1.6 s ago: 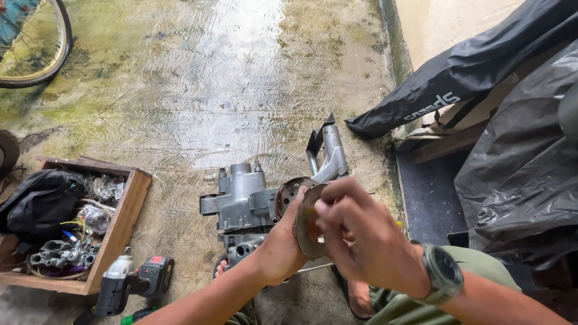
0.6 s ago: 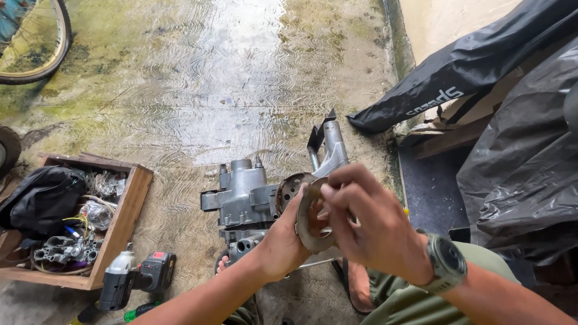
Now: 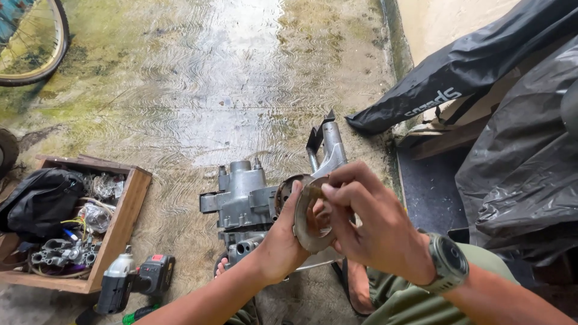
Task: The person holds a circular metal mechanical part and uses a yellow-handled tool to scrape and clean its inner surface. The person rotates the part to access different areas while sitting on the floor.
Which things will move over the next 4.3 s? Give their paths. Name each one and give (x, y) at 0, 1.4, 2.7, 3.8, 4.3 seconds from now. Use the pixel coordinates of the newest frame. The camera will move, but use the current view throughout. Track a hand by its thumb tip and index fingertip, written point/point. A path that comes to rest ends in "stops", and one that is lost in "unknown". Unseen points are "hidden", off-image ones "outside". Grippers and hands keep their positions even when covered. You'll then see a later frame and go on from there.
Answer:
yellow-handled brush: (322, 190) (322, 188) (356, 217) (324, 201) (325, 185)
left hand: (300, 183)/(351, 195) (302, 182)/(356, 195) (302, 184)/(345, 172) (303, 185)/(343, 170) (297, 184)/(341, 168)
right hand: (326, 203)/(331, 202) (329, 202)/(332, 194) (324, 223)/(327, 220) (327, 211)/(332, 211) (332, 202)/(336, 197)

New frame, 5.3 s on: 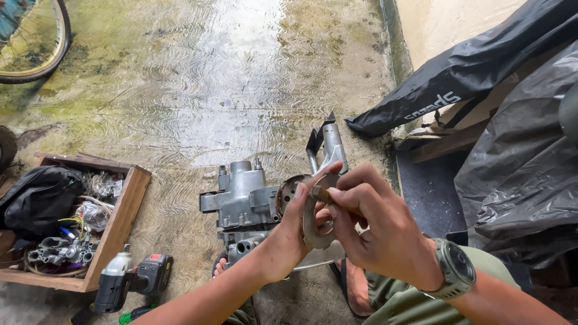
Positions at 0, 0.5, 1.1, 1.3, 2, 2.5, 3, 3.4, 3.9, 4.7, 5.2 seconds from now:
flat metal ring: (323, 211) (320, 209) (320, 209) (320, 209) (319, 211) (318, 210) (317, 210) (319, 209) (317, 210) (312, 209) (312, 207)
yellow-handled brush: (325, 194) (330, 182) (329, 182) (328, 183) (326, 189) (343, 202) (360, 215) (372, 199) (339, 179) (347, 170) (370, 196)
left hand: (302, 183)/(340, 164) (290, 181)/(340, 166) (300, 182)/(340, 167) (300, 181)/(340, 168) (300, 181)/(343, 169) (298, 181)/(342, 169) (299, 181)/(342, 170) (297, 181)/(343, 169) (277, 177)/(343, 166) (271, 173)/(338, 169) (290, 179)/(343, 178)
right hand: (333, 206)/(338, 205) (337, 198)/(346, 198) (335, 198)/(344, 197) (336, 198)/(340, 196) (332, 205)/(336, 204) (332, 200)/(338, 203) (327, 218)/(331, 218) (335, 198)/(341, 204) (350, 189)/(356, 189) (357, 182)/(356, 176) (331, 201)/(334, 199)

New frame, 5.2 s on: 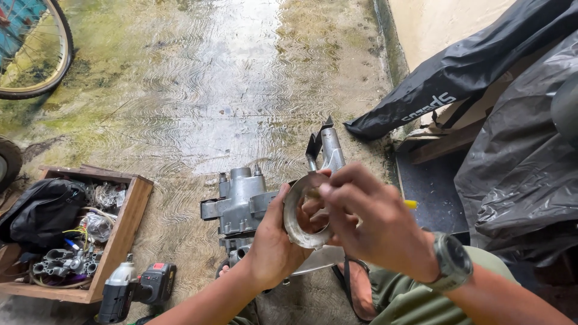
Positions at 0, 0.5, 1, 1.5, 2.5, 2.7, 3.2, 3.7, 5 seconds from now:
flat metal ring: (309, 211) (309, 211) (317, 219) (318, 227) (312, 226) (313, 228) (311, 230) stops
yellow-handled brush: (364, 198) (364, 197) (367, 186) (364, 185) (357, 197) (359, 195) (353, 202) (356, 198) (353, 208)
left hand: (286, 184)/(339, 182) (297, 188)/(337, 173) (309, 191)/(348, 192) (308, 195)/(344, 199) (304, 200)/(329, 221) (308, 200)/(336, 216) (303, 202)/(333, 219) (309, 199)/(341, 217) (303, 200)/(341, 218)
right hand: (326, 204)/(329, 202) (328, 201)/(328, 197) (329, 190)/(338, 197) (332, 196)/(331, 200) (332, 210)/(322, 216) (332, 204)/(331, 217) (322, 215)/(323, 218) (328, 205)/(328, 216) (325, 218)/(324, 222)

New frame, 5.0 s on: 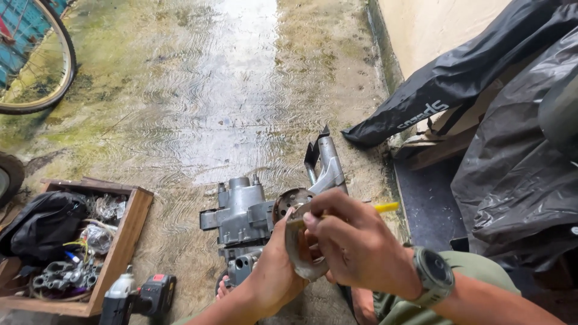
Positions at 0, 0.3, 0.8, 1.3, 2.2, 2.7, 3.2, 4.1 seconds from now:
yellow-handled brush: (344, 216) (350, 205) (353, 206) (355, 164) (354, 197) (351, 207) (344, 223) (341, 224)
left hand: (298, 209)/(335, 226) (304, 206)/(337, 219) (304, 208)/(338, 225) (293, 198)/(350, 211) (301, 201)/(341, 197) (308, 203)/(343, 223) (303, 202)/(339, 235) (304, 201)/(338, 231)
right hand: (317, 226)/(316, 230) (327, 213)/(326, 223) (324, 210)/(329, 221) (361, 170)/(365, 177) (323, 207)/(326, 210) (317, 217)/(322, 224) (316, 230)/(315, 242) (314, 234)/(315, 237)

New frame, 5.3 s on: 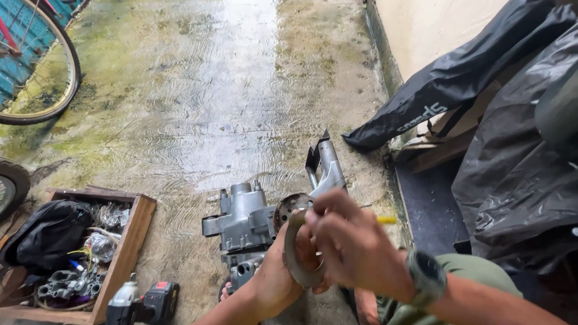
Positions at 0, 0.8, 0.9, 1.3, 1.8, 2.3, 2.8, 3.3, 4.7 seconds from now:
yellow-handled brush: (346, 220) (345, 219) (343, 227) (346, 219) (344, 232) (346, 231) (346, 220) (346, 212) (341, 228)
left hand: (303, 209)/(337, 247) (305, 207)/(341, 243) (303, 208)/(338, 243) (304, 207)/(337, 245) (308, 206)/(337, 246) (306, 206)/(335, 249) (308, 207)/(334, 250) (303, 209)/(324, 250) (307, 212)/(333, 249)
right hand: (314, 225)/(319, 236) (316, 226)/(319, 238) (313, 232)/(314, 243) (314, 227)/(321, 237) (312, 240)/(314, 252) (319, 234)/(315, 243) (320, 225)/(320, 236) (315, 217)/(323, 224) (313, 235)/(313, 244)

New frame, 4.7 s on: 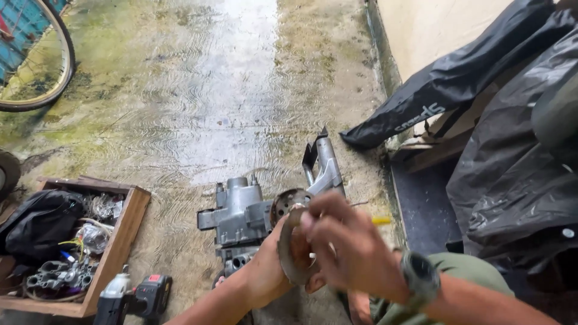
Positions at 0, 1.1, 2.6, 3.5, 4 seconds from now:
yellow-handled brush: (341, 221) (341, 231) (336, 233) (355, 205) (353, 207)
left hand: (308, 205)/(332, 243) (313, 208)/(335, 240) (313, 214)/(333, 238) (312, 213)/(335, 229) (319, 213)/(329, 244)
right hand: (313, 227)/(312, 236) (303, 241)/(316, 258) (304, 243)/(310, 254) (320, 211)/(318, 207) (320, 214)/(320, 222)

